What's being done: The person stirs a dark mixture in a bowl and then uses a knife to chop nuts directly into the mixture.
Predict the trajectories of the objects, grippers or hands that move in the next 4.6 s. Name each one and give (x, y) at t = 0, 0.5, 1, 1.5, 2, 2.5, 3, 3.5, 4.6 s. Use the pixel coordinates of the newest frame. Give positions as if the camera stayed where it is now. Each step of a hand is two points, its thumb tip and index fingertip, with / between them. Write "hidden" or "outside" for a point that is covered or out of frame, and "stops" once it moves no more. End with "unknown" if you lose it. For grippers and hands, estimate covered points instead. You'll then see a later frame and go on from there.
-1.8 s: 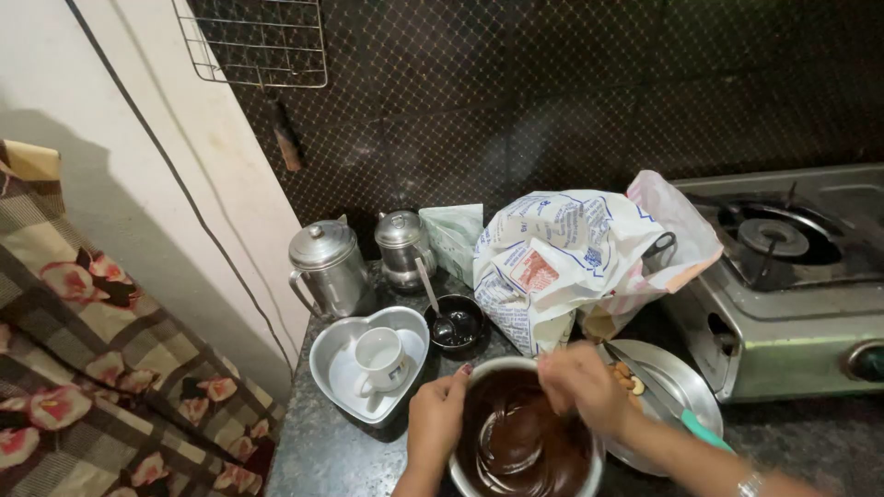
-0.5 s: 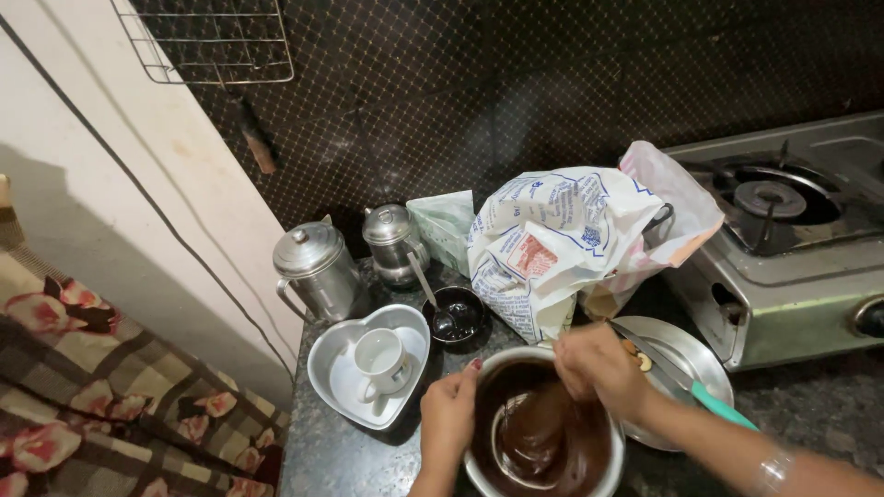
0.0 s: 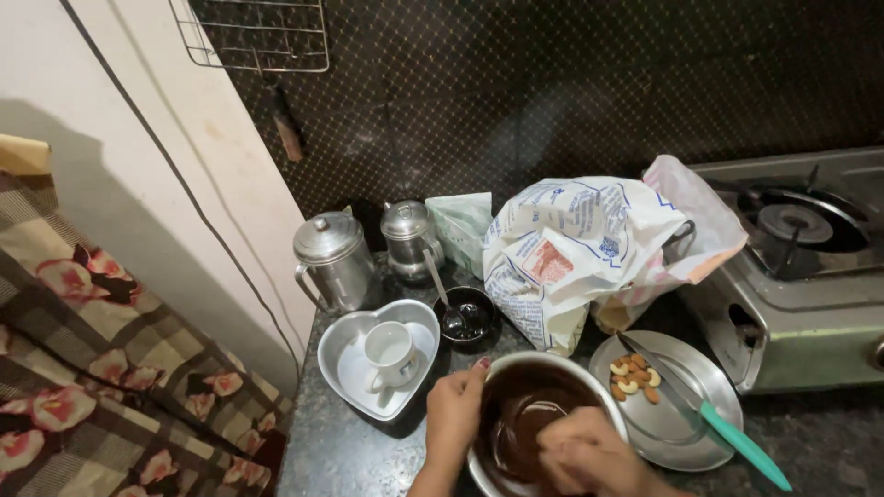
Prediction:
metal whisk: (563, 390) (574, 398) (589, 409) (564, 408) (595, 396) (577, 401) (600, 385) (623, 378) (635, 384)
knife with green handle: (702, 407) (702, 407) (702, 407) (702, 407) (702, 407) (702, 407) (702, 407) (643, 343) (642, 328)
left hand: (483, 363)/(481, 387) (479, 361)/(483, 375) (485, 360)/(481, 387) (485, 359)/(484, 386) (468, 356)/(467, 365) (543, 345)/(542, 343) (573, 360)/(562, 383) (616, 364)/(605, 359) (621, 379)/(617, 365)
right hand: (564, 449)/(591, 478) (483, 375)/(491, 399) (620, 354)/(639, 394) (575, 347)/(594, 382) (629, 326)/(609, 316) (592, 382)/(571, 354) (650, 343)/(645, 305) (671, 362)/(666, 343) (638, 357)/(650, 351)

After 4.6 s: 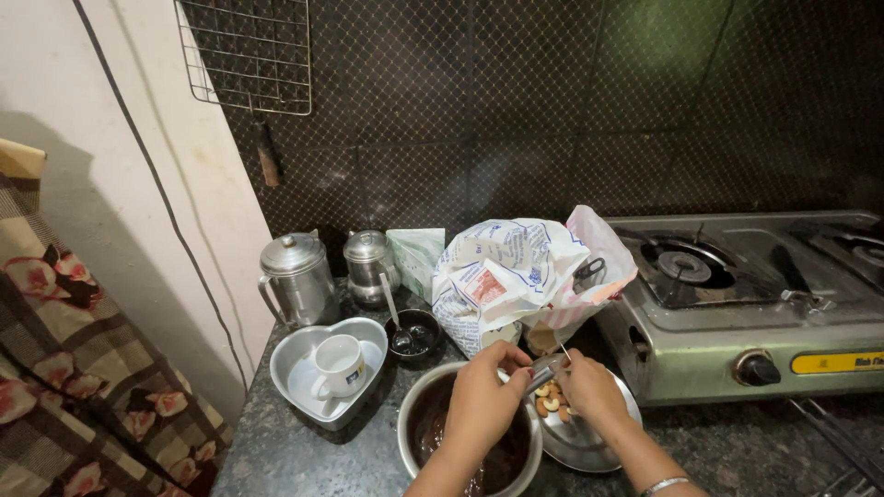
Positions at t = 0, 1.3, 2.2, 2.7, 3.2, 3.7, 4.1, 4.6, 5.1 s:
metal whisk: (536, 378) (489, 413) stops
knife with green handle: (565, 353) (555, 402) (516, 382) (498, 344) (495, 353) (480, 355) (474, 355) (470, 364) (469, 363)
small nut (almond): hidden (496, 353) (504, 357) (495, 358) (493, 364) (486, 369) (483, 371) (478, 372) (473, 374)
left hand: (526, 375)/(525, 365) (483, 348)/(488, 354) (494, 362)/(496, 362) (487, 361)/(492, 362) (491, 371)/(487, 376) (488, 375)/(484, 380) (483, 373)/(481, 381) (480, 375)/(475, 386) (475, 375)/(471, 387)
right hand: (557, 374)/(567, 370) (540, 340)/(508, 350) (525, 335)/(507, 339) (503, 352)/(500, 318) (499, 366)/(490, 334) (496, 368)/(476, 346) (496, 370)/(476, 353) (493, 368)/(471, 352) (491, 370)/(471, 360)

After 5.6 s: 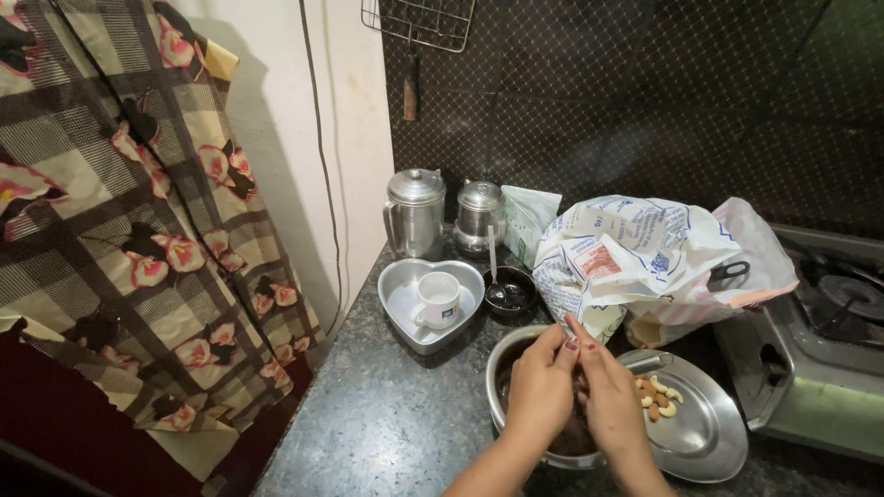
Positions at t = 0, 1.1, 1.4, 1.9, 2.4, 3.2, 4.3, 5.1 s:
knife with green handle: (572, 331) (574, 341) (605, 440) (612, 483) (559, 337) (592, 428) (569, 344) (568, 340)
left hand: (572, 342)/(572, 348) (577, 345)/(572, 358) (577, 348)/(570, 356) (571, 350)/(569, 356) (570, 349)/(571, 353) (570, 350)/(572, 355) (562, 364)/(569, 387) (573, 363)/(576, 364)
right hand: (589, 344)/(569, 323) (594, 350)/(566, 354) (591, 350)/(570, 361) (585, 355)/(562, 339) (585, 355)/(557, 352) (584, 358)/(558, 351) (580, 359)/(573, 336) (584, 356)/(567, 337)

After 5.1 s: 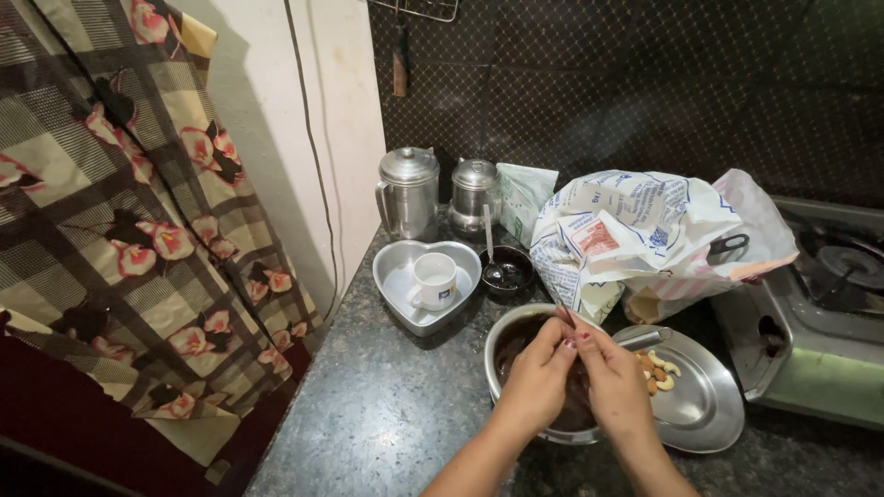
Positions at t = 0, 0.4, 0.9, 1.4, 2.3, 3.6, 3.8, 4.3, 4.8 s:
knife with green handle: (566, 318) (570, 321) (575, 320) (574, 318) (563, 317) (567, 321) (565, 321) (565, 324) (595, 402)
left hand: (571, 340)/(574, 342) (573, 337)/(577, 343) (573, 335)/(577, 331) (571, 332)/(575, 335) (569, 328)/(568, 341) (567, 338)/(569, 348) (566, 338)/(566, 346) (560, 335)/(566, 338) (547, 333)/(547, 334)
right hand: (582, 333)/(565, 315) (587, 332)/(566, 314) (591, 329)/(565, 314) (589, 329)/(564, 315) (586, 328)/(562, 313) (582, 329)/(568, 309) (581, 330)/(567, 313) (578, 330)/(557, 320) (575, 344)/(550, 333)

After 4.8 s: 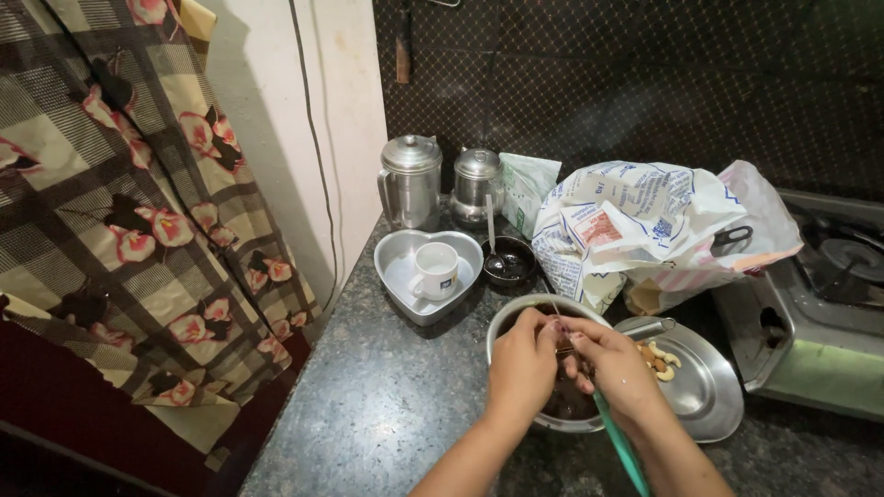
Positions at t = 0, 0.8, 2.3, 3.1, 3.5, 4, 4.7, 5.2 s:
metal whisk: (631, 334) (631, 334) (631, 334) (631, 334) (625, 336) (680, 324) (660, 321) (655, 324)
knife with green handle: (595, 393) (584, 386) (521, 329) (583, 305) (739, 290) (686, 311) (666, 323) (704, 366)
left hand: (550, 324)/(550, 326) (565, 338)/(557, 338) (516, 370)/(499, 351) (596, 318)/(590, 294) (619, 295)/(629, 293) (666, 339)/(667, 304) (644, 342)/(643, 315) (640, 341)/(634, 319)
right hand: (576, 336)/(552, 325) (578, 323)/(564, 324) (594, 318)/(579, 309) (604, 300)/(585, 298) (709, 266)/(706, 275) (667, 351)/(681, 339) (643, 358)/(651, 362) (666, 350)/(669, 353)

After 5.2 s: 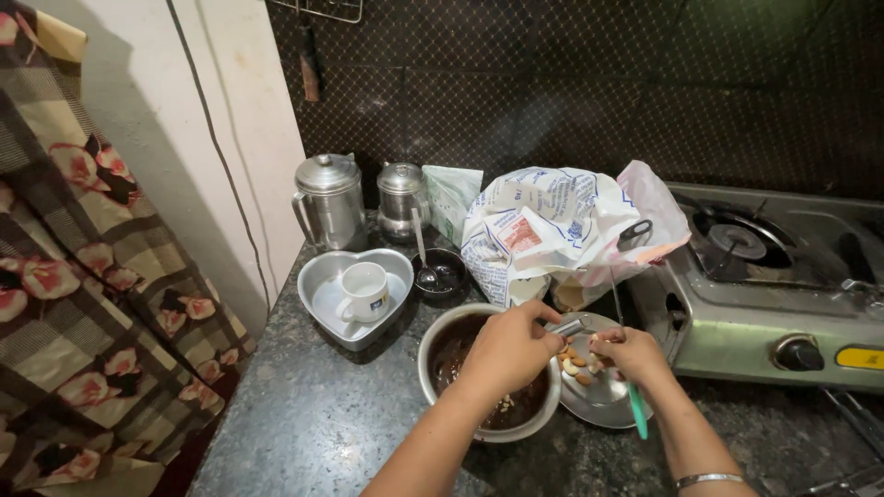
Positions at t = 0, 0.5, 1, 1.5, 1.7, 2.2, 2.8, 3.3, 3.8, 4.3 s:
metal whisk: (559, 331) (558, 335) (523, 350) stops
knife with green handle: (626, 352) (637, 362) (589, 311) (558, 339) (552, 338) (526, 306) (518, 304) (509, 319) (504, 327) (498, 325)
pale cashew nut: (602, 340) (613, 342) (550, 312) (524, 314) (525, 320) (519, 319) (524, 332) (516, 339) (511, 344) (511, 353)
left hand: (558, 343)/(553, 321) (548, 338)/(549, 331) (516, 301)/(544, 320) (517, 318)/(529, 324) (522, 321)/(531, 328) (514, 325)/(517, 322) (523, 337)/(523, 347) (518, 342)/(510, 350) (512, 348)/(507, 356) (510, 358)/(510, 363)
right hand: (592, 342)/(595, 344) (605, 344)/(607, 339) (547, 320)/(544, 308) (550, 310)/(535, 305) (544, 319)/(535, 302) (527, 326)/(524, 302) (533, 328)/(524, 301) (531, 333)/(510, 315) (526, 336)/(493, 323) (522, 346)/(495, 344)

